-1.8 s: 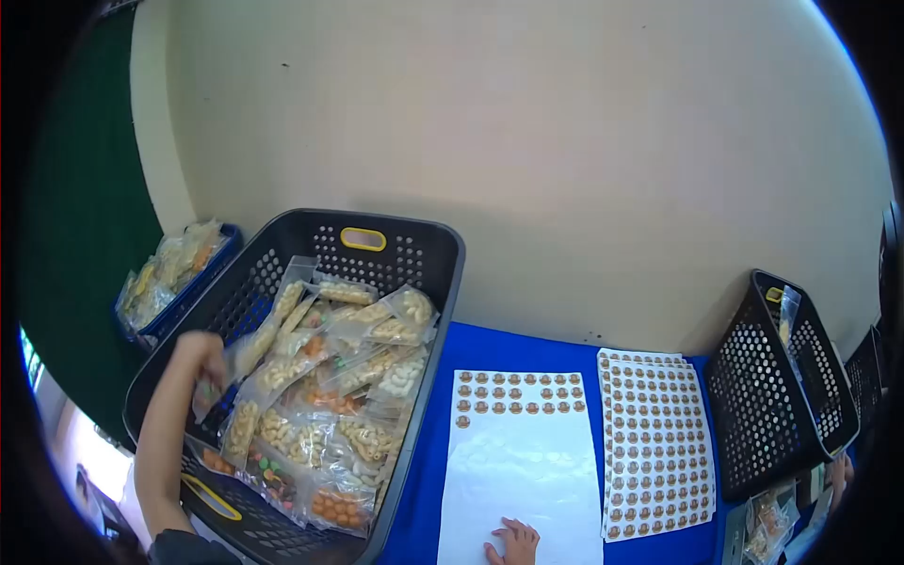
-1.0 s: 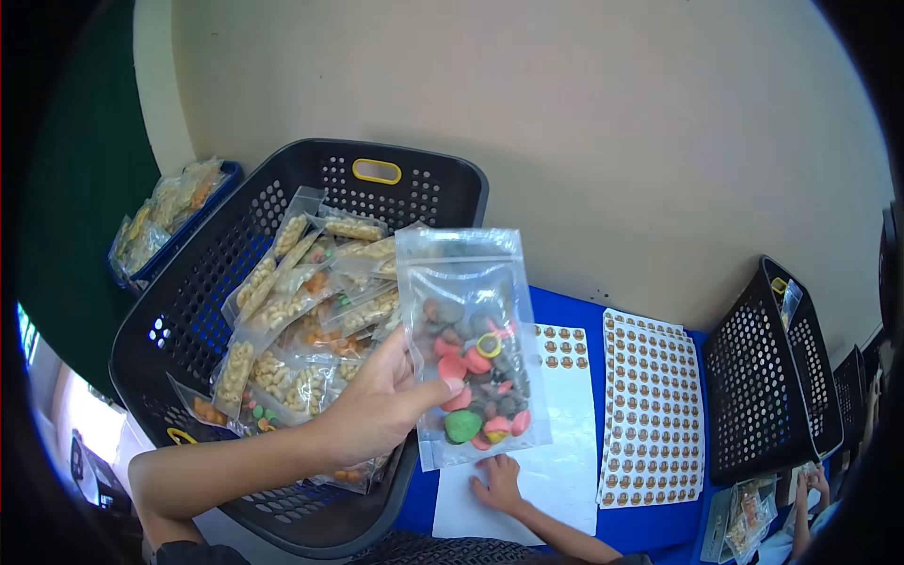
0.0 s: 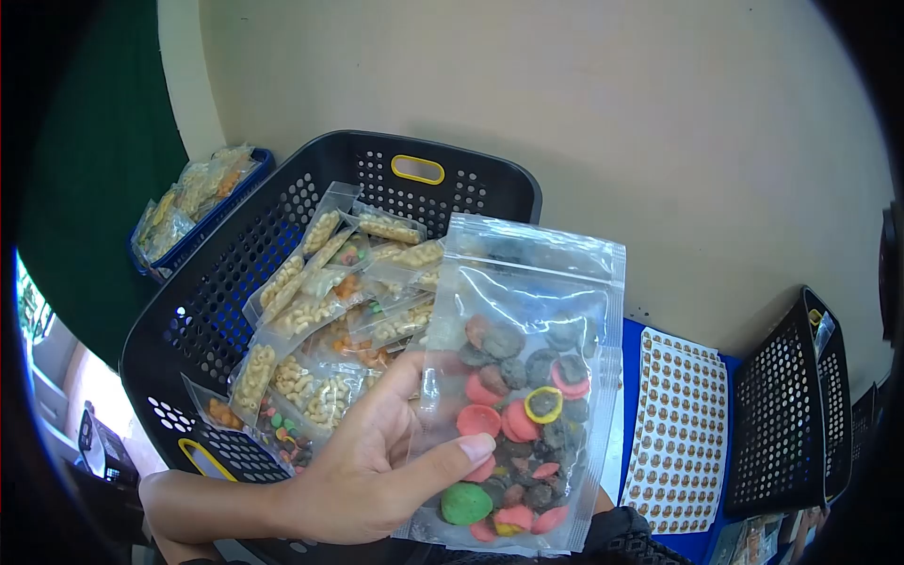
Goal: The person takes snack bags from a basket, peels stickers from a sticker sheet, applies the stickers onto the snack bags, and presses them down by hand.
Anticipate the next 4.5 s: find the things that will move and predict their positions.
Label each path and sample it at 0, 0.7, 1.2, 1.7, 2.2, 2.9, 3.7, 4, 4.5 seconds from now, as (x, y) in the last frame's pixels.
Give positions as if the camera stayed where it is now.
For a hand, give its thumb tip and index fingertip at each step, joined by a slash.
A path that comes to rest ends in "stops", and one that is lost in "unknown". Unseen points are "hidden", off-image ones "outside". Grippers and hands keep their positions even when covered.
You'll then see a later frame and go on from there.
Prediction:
clear zip bag of pink, grey and green snacks: (520, 388) (600, 467) (656, 518) (663, 541) (669, 543) (664, 527) (661, 506) stops
round brown logo sticker: hidden hidden (734, 500) outside (695, 563) (659, 548) (658, 518) stops
left hand: (485, 448)/(479, 372) (579, 512)/(568, 443) (644, 557)/(634, 503) outside/(659, 534) outside/(664, 531) (663, 562)/(655, 518) (667, 514)/(648, 493) (663, 513)/(639, 507) (666, 520)/(642, 511)
right hand: (496, 379)/(498, 370) (545, 411)/(540, 404) (740, 502)/(748, 491) unknown

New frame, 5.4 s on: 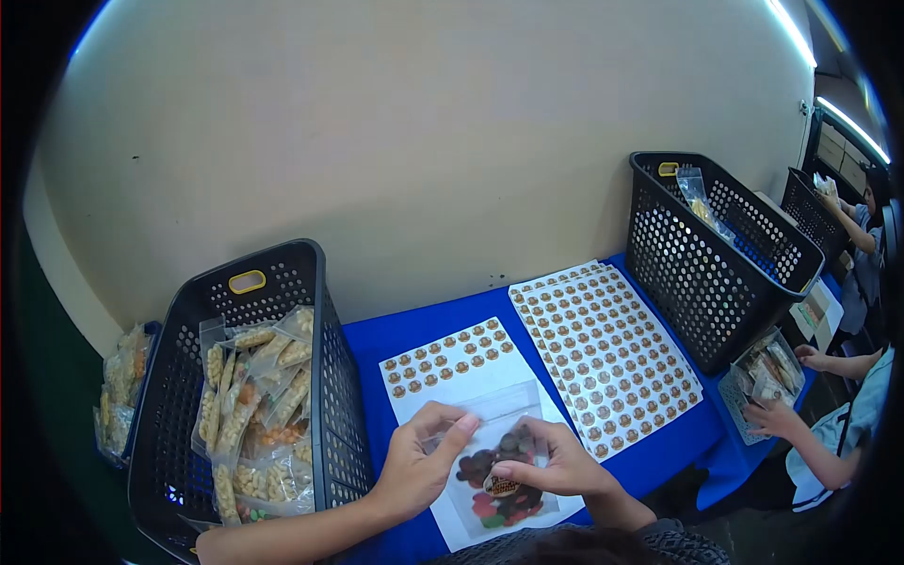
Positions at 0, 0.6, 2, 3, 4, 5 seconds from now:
clear zip bag of pink, grey and green snacks: (497, 459) (507, 491) (611, 447) (590, 461) (641, 310) hidden
round brown logo sticker: (501, 482) (512, 503) hidden (595, 479) (639, 313) hidden
left hand: (481, 431)/(472, 427) (503, 464)/(485, 467) (602, 444)/(607, 439) (580, 450)/(583, 443) (525, 455)/(501, 408) (225, 459)/(217, 444)
right hand: (499, 470)/(499, 452) (531, 447)/(529, 454) (619, 446)/(628, 402) (611, 440)/(614, 425) (669, 359)/(660, 357) (471, 495)/(469, 480)

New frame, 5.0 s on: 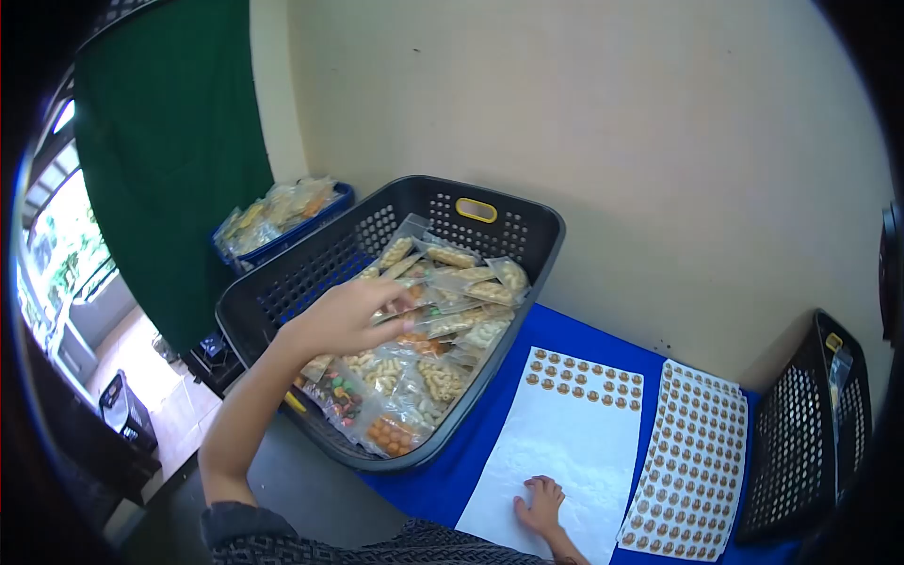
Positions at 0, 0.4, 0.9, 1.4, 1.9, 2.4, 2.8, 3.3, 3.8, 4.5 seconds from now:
clear zip bag of dark multicolored snacks: (340, 394) (340, 394) (418, 350) (549, 505) (560, 458) (541, 451) (555, 449) (567, 442) (561, 456) (546, 508)
left hand: (412, 330)/(406, 313) (376, 418)/(380, 400) (422, 331)/(428, 327) (507, 470)/(469, 471) (548, 485)/(537, 465) (532, 472)/(530, 455) (547, 471)/(541, 458) (555, 469)/(550, 456) (550, 477)/(544, 460) (533, 528)/(529, 505)
right hand: (520, 497)/(530, 485) (519, 500)/(529, 486) (523, 498)/(530, 489) (583, 484)/(560, 474) (559, 487)/(555, 470) (628, 419)/(635, 412) (637, 405)/(642, 400) (640, 400)/(641, 402) (647, 421)/(649, 419) (652, 424)/(652, 426)

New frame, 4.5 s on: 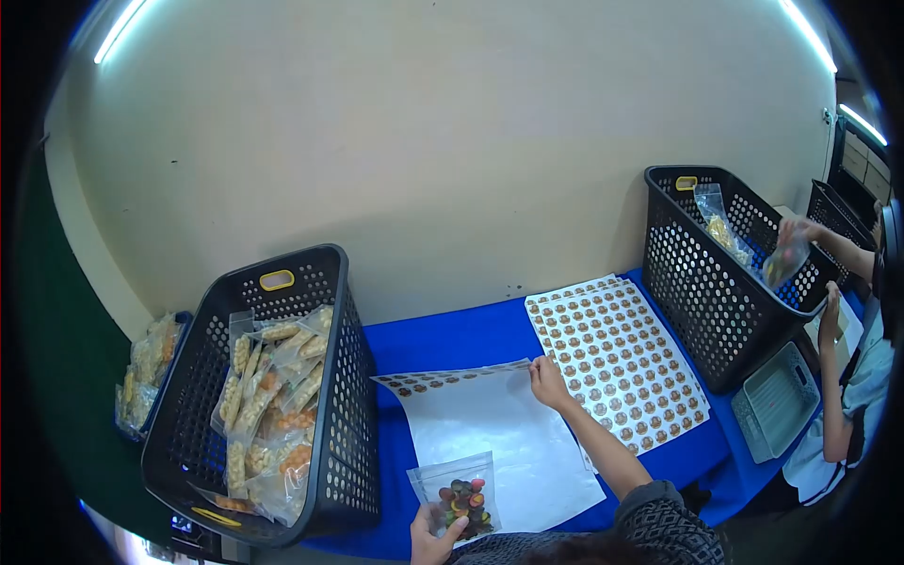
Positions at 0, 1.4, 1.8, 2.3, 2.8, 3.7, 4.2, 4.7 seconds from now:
clear zip bag of dark multicolored snacks: (456, 500) (471, 541) (472, 549) (489, 508) (493, 532) (489, 513) stops
mostly used white sticker sheet: (486, 445) (499, 462) (504, 475) (503, 472) (513, 497) (508, 486) stops
left hand: (466, 520)/(450, 503) (476, 544)/(469, 534) (476, 552)/(464, 547) (488, 507)/(482, 499) (494, 532)/(485, 521) (491, 513)/(479, 503) stops
right hand: (533, 366)/(535, 366) (552, 550)/(541, 516) (583, 552)/(569, 531) (552, 533)/(543, 487) (577, 522)/(569, 501) (574, 476)/(569, 461) (569, 428)/(570, 421) (568, 423)/(572, 419)

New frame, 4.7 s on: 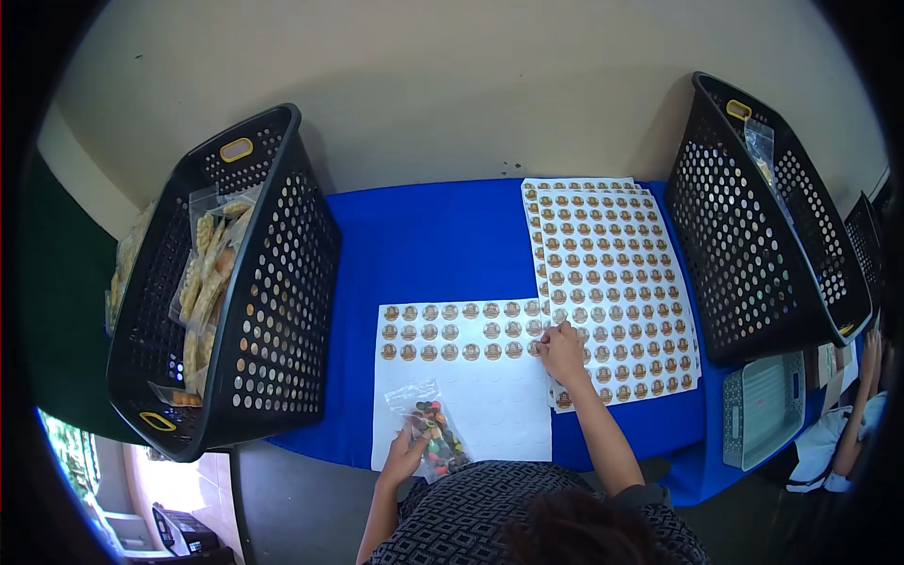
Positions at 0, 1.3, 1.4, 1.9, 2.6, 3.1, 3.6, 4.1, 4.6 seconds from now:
clear zip bag of dark multicolored snacks: (428, 431) (429, 430) (429, 430) (429, 406) (449, 405) (461, 408) stops
round brown logo sticker: (535, 349) (531, 348) (530, 348) (533, 343) (537, 352) (467, 426) (464, 424) (469, 423) (473, 418)
left hand: (429, 433)/(421, 418) (428, 431)/(420, 417) (429, 431)/(421, 418) (428, 411)/(429, 398) (448, 418)/(447, 396) (447, 415)/(452, 397) (455, 420)/(458, 400) (464, 422)/(457, 400) (467, 422)/(460, 402)
right hand: (541, 344)/(546, 340) (532, 343)/(544, 333) (529, 340)/(538, 332) (532, 331)/(539, 322) (553, 349)/(562, 334) (490, 430)/(497, 398) (486, 423)/(492, 395) stops

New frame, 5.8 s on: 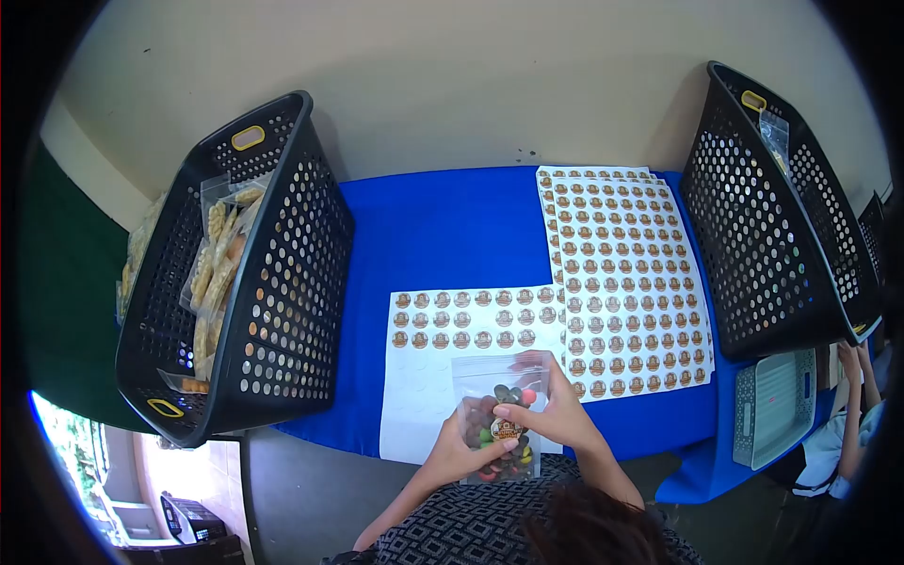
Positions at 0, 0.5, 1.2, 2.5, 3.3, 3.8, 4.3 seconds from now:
clear zip bag of dark multicolored snacks: (499, 420) (496, 412) (489, 429) (492, 406) (500, 430) (501, 416) (506, 377)
left hand: (512, 439)/(495, 408) (494, 417)/(491, 402) (472, 401)/(479, 402) (465, 399)/(469, 387) (490, 423)/(492, 424) (490, 419)/(490, 416) (487, 402)/(447, 358)
right hand: (499, 413)/(520, 361) (503, 410)/(511, 373) (489, 436)/(492, 417) (517, 413)/(518, 407) (503, 428)/(498, 414) (527, 415)/(525, 409) (531, 386)/(527, 381)

